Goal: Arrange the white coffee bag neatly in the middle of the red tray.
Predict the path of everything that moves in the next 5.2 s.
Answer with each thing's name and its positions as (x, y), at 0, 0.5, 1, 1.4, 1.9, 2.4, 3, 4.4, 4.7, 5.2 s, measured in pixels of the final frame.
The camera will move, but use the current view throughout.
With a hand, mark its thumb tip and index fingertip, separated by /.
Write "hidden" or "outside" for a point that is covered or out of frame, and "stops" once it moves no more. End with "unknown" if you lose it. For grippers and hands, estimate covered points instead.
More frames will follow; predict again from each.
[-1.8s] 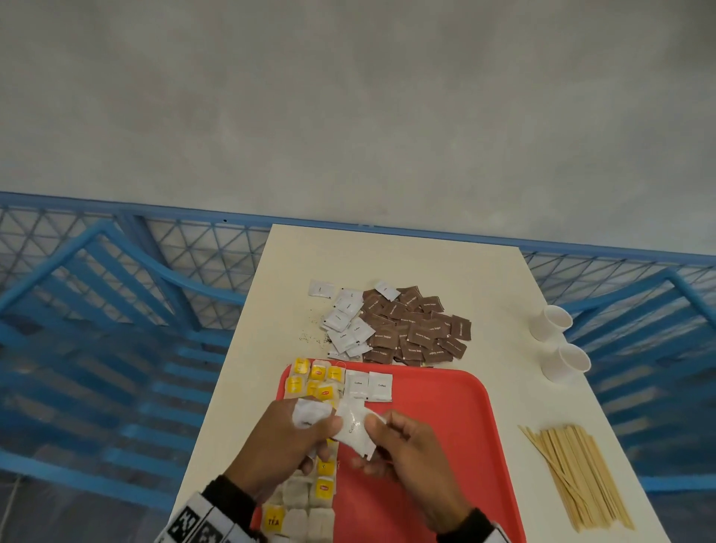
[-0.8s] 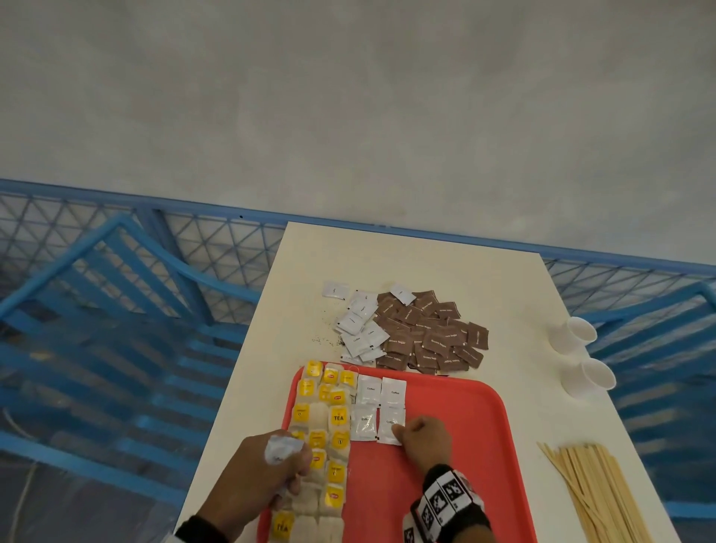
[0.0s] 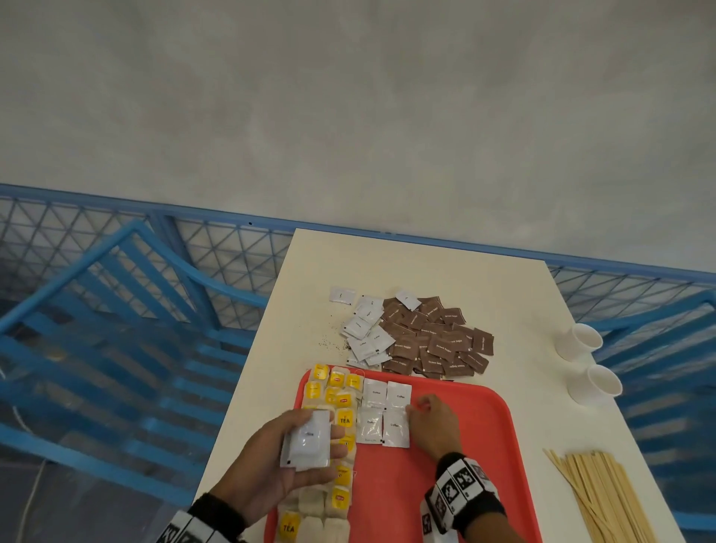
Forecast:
white coffee sachet: hidden (385, 416) (369, 425) (385, 458) (369, 461) stops
white coffee sachet: (307, 440) (358, 439) (337, 448) (295, 430) (300, 433) (351, 432) (408, 447) (393, 462) stops
bunch of white coffee sachets: hidden hidden hidden hidden hidden hidden hidden hidden (386, 335) (434, 353)
left hand: (317, 417)/(337, 419) (395, 431)/(394, 424) (372, 433)/(355, 440) (302, 427)/(313, 413) (292, 412)/(312, 416) (343, 410)/(358, 412) (383, 449)/(367, 476) (321, 334)/(310, 346) (337, 317)/(320, 321) (371, 327)/(344, 324)
right hand: (411, 406)/(415, 405) (398, 385)/(406, 416) (371, 422)/(381, 434) (385, 453)/(407, 465) (365, 456)/(388, 464) (356, 407)/(358, 425) (412, 441)/(434, 465) (359, 347)/(384, 326) (384, 339)/(387, 333) (428, 351)/(446, 359)

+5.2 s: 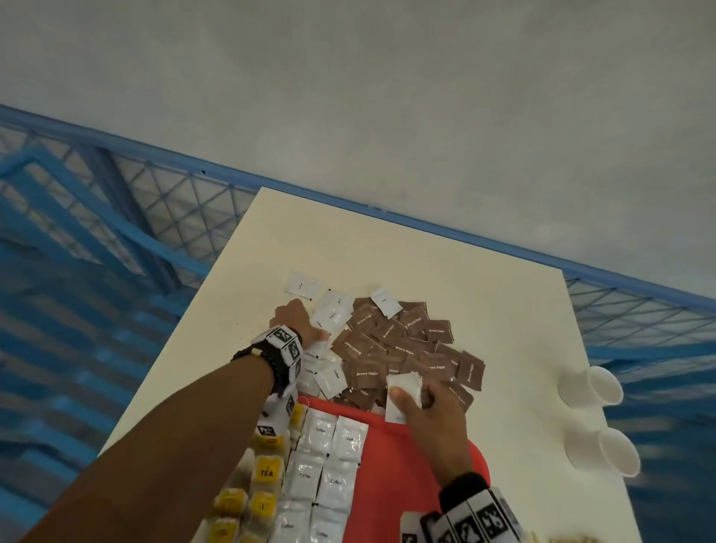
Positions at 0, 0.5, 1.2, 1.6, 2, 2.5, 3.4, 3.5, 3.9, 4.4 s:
bunch of white coffee sachets: (403, 396) (359, 363) (300, 542) outside outside outside outside outside outside outside
small bunch of white coffee sachets: (321, 336) (317, 317) (218, 477) hidden hidden hidden hidden hidden hidden hidden
left hand: (332, 335)/(300, 324) (331, 306)/(319, 299) (239, 491)/(246, 469) outside/(291, 541) (257, 502)/(297, 505) (268, 519)/(282, 507) outside outside outside outside
right hand: (396, 390)/(418, 409) (355, 359)/(348, 352) outside/(298, 529) outside outside/(275, 533) outside outside outside outside outside

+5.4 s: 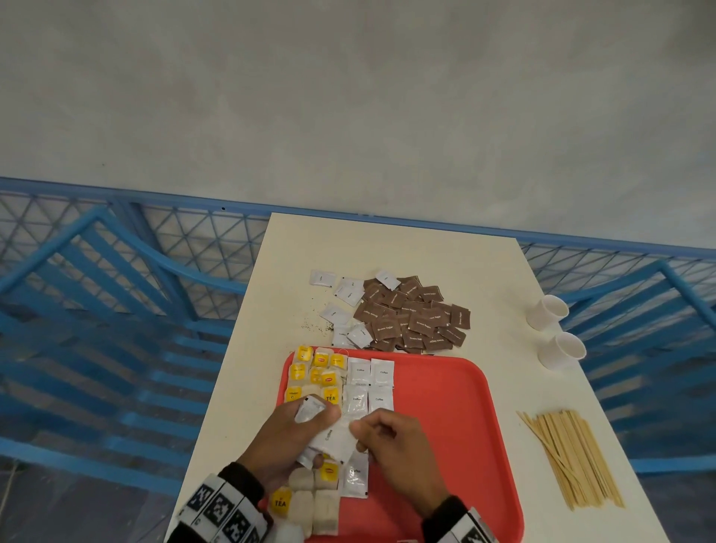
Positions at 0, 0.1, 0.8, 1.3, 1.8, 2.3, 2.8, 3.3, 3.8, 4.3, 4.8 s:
bunch of white coffee sachets: (312, 427) (304, 419) (347, 424) (327, 433) (311, 452) (343, 439) (336, 417) (335, 411) (294, 421) (299, 436) (309, 436)
white coffee sachet: (337, 438) (347, 430) (384, 426) (391, 464) (379, 475) stops
white coffee sachet: hidden hidden hidden hidden hidden hidden (372, 392) (369, 419) (369, 470) (355, 511) (354, 512)
left hand: (344, 408)/(337, 417) (332, 399)/(330, 407) (373, 407)/(372, 409) (348, 438)/(344, 446) (316, 401)/(340, 432) (346, 388)/(367, 409) (367, 402)/(364, 402) (363, 413)/(354, 419) (324, 423)/(318, 426) (310, 399)/(321, 412) (321, 422)/(334, 417)
right hand: (351, 424)/(354, 439) (370, 419)/(370, 436) (403, 421)/(400, 436) (396, 465)/(398, 473) (384, 475)/(400, 481) (344, 429)/(362, 435) (375, 397)/(380, 400) (372, 403)/(374, 410) (380, 461)/(387, 467) (364, 518)/(377, 511) (368, 491)/(383, 490)

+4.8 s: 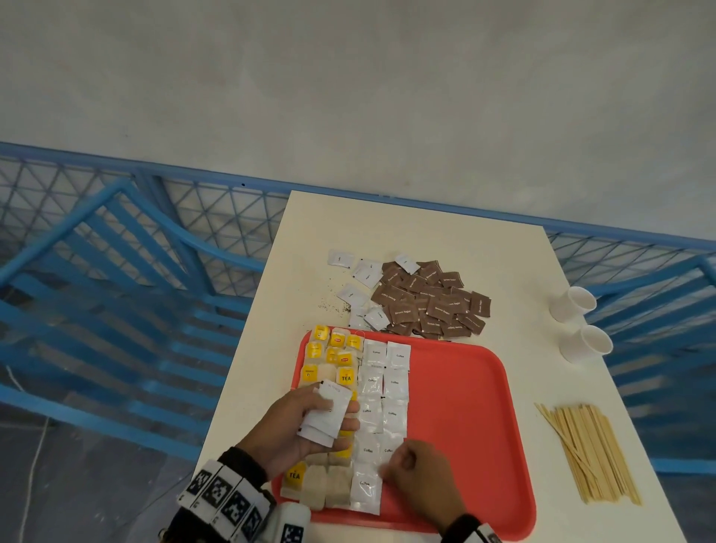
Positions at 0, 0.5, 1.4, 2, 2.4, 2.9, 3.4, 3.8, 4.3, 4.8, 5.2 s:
bunch of white coffee sachets: (326, 413) (342, 402) (339, 391) hidden hidden hidden hidden hidden hidden hidden hidden
white coffee sachet: hidden (375, 401) (402, 458) (393, 491) stops
white coffee sachet: hidden hidden hidden (339, 428) (352, 423) (383, 426) (385, 408) (382, 383) (375, 354) stops
left hand: (339, 401)/(351, 397) (372, 390)/(361, 399) (367, 391)/(362, 406) (342, 378)/(362, 411) (337, 363)/(374, 397) (378, 426)/(370, 440) (377, 417)/(371, 430) (370, 400)/(369, 422) (330, 392)/(324, 416) (328, 299)/(311, 313) (354, 306)/(346, 304)
right hand: (381, 470)/(396, 471) (394, 395)/(397, 413) (409, 456)/(420, 461) (404, 505)/(422, 487) (387, 415)/(401, 420) (384, 426)/(396, 432) (386, 377)/(388, 388) (387, 382)/(394, 395) (378, 357)/(389, 370) (396, 312)/(396, 316) (376, 327)/(375, 304)

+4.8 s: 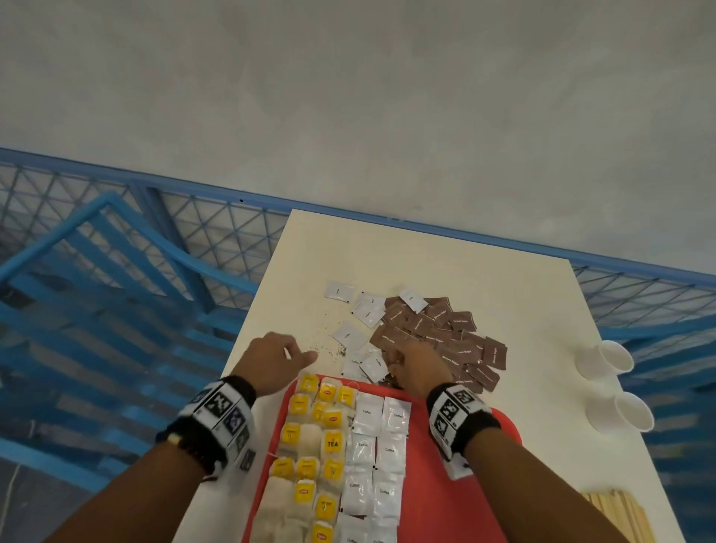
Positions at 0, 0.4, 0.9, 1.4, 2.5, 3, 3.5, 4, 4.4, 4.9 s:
bunch of white coffee sachets: (373, 365) (370, 363) (377, 360) (418, 300) (365, 305) (371, 355) (355, 477) outside (375, 511) (349, 505)
small bunch of white coffee sachets: (350, 338) (350, 338) (355, 338) (354, 344) (314, 319) (335, 373) hidden hidden hidden hidden
white coffee sachet: hidden hidden hidden hidden hidden hidden hidden (419, 512) (412, 472) (387, 491)
left hand: (316, 351)/(295, 367) (349, 352)/(340, 350) (358, 358)/(341, 346) (358, 336)/(339, 332) (316, 313)/(323, 314) (344, 360)/(349, 357) (380, 458)/(386, 462) (418, 533)/(397, 534) (406, 489)/(391, 494) (379, 486)/(362, 502)
right hand: (396, 366)/(396, 371) (372, 377)/(374, 347) (378, 364)/(390, 360) (414, 303)/(422, 310) (363, 309)/(367, 305) (381, 346)/(371, 338) (360, 469)/(384, 475) (412, 528)/(412, 522) (464, 443)/(466, 466) (394, 452)/(391, 470)

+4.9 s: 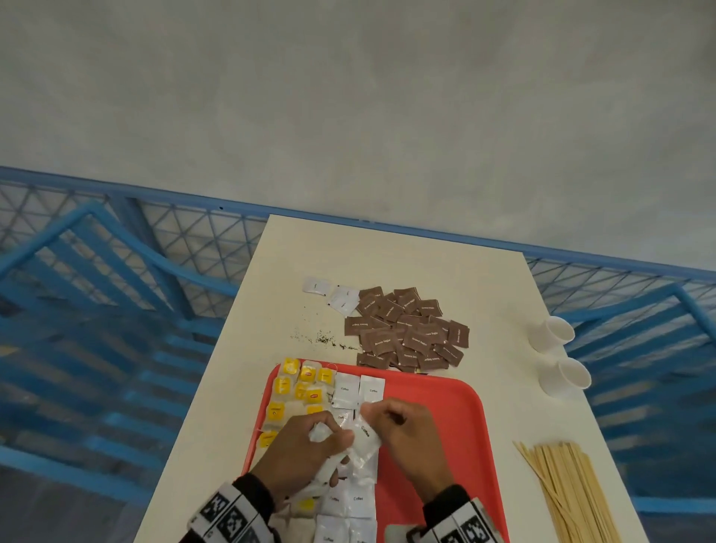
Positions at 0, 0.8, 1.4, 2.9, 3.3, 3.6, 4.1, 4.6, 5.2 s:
bunch of white coffee sachets: (328, 450) (297, 448) (240, 456) (325, 443) (322, 457) (312, 465) (283, 464) (302, 399) (319, 439)
white coffee sachet: (360, 438) (348, 404) (346, 387) stops
white coffee sachet: hidden hidden hidden (356, 415) (350, 425) (377, 392) (369, 391) stops
white coffee sachet: hidden hidden hidden hidden hidden hidden hidden (325, 429) (351, 466)
left hand: (354, 434)/(339, 450) (325, 423)/(315, 439) (265, 414)/(265, 441) (355, 429)/(351, 418) (355, 440)/(340, 440) (334, 451)/(326, 453) (302, 437)/(305, 449) (324, 391)/(323, 393) (349, 438)/(340, 451)
right hand: (366, 405)/(364, 421) (352, 396)/(350, 411) (347, 381)/(357, 388) (362, 390)/(360, 408) (356, 421)/(360, 435) (381, 396)/(388, 413) (377, 389)/(384, 397) (335, 421)/(340, 443) (358, 466)/(362, 472)

